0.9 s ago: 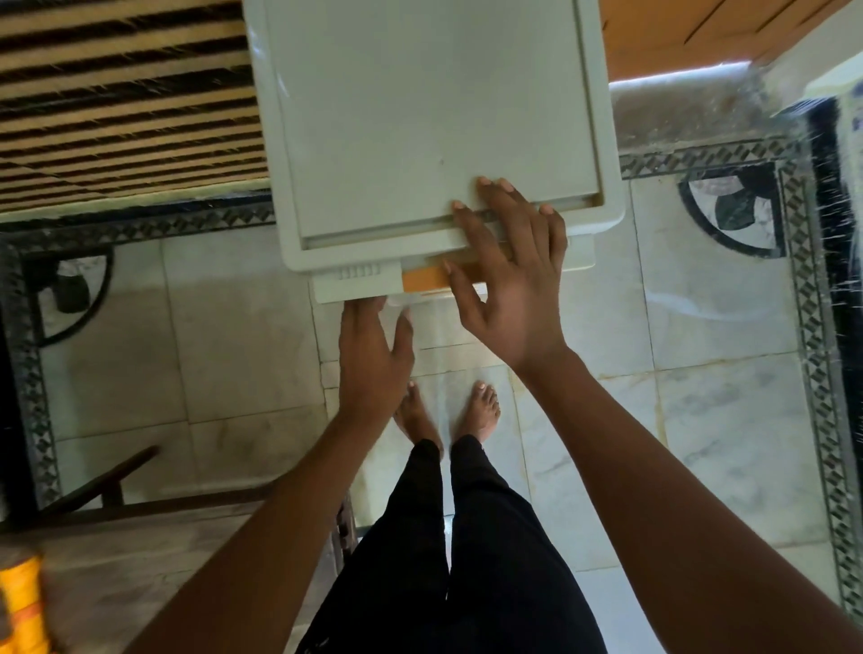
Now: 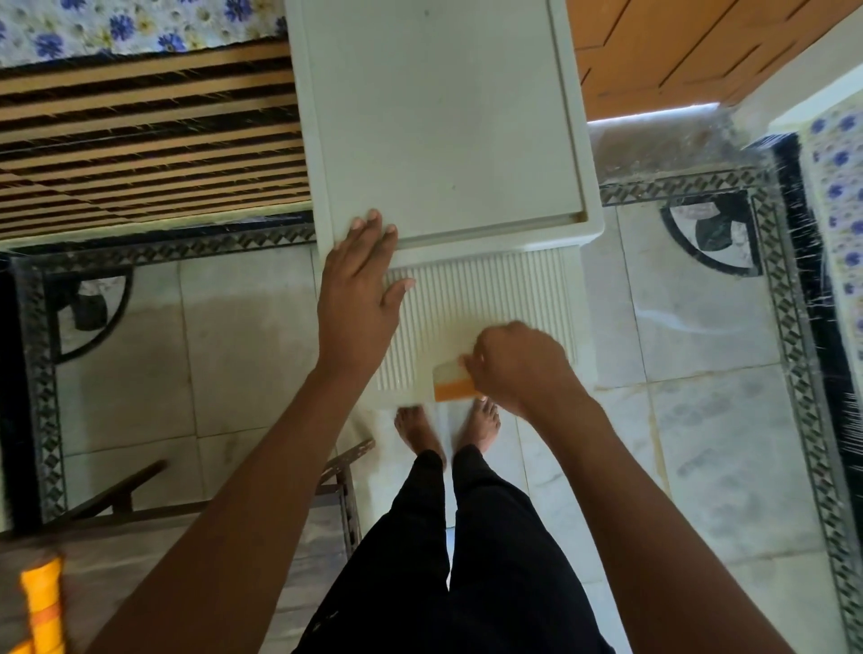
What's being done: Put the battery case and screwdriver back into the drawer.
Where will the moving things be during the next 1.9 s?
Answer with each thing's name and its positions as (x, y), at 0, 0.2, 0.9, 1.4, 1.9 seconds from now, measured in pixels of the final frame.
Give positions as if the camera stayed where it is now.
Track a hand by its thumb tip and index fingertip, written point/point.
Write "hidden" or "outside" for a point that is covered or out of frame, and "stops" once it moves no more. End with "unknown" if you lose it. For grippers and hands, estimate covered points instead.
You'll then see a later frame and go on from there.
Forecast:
white ribbed drawer flap with orange handle: (475, 324) (474, 337) (453, 278) (448, 275) (433, 280)
left hand: (402, 276)/(380, 227) (401, 280)/(379, 227) (374, 268)/(383, 226) (371, 264)/(379, 225) (391, 278)/(379, 239)
right hand: (464, 350)/(486, 362) (475, 404)/(487, 401) (449, 290)/(507, 284) (437, 280)/(488, 276) (445, 304)/(450, 297)

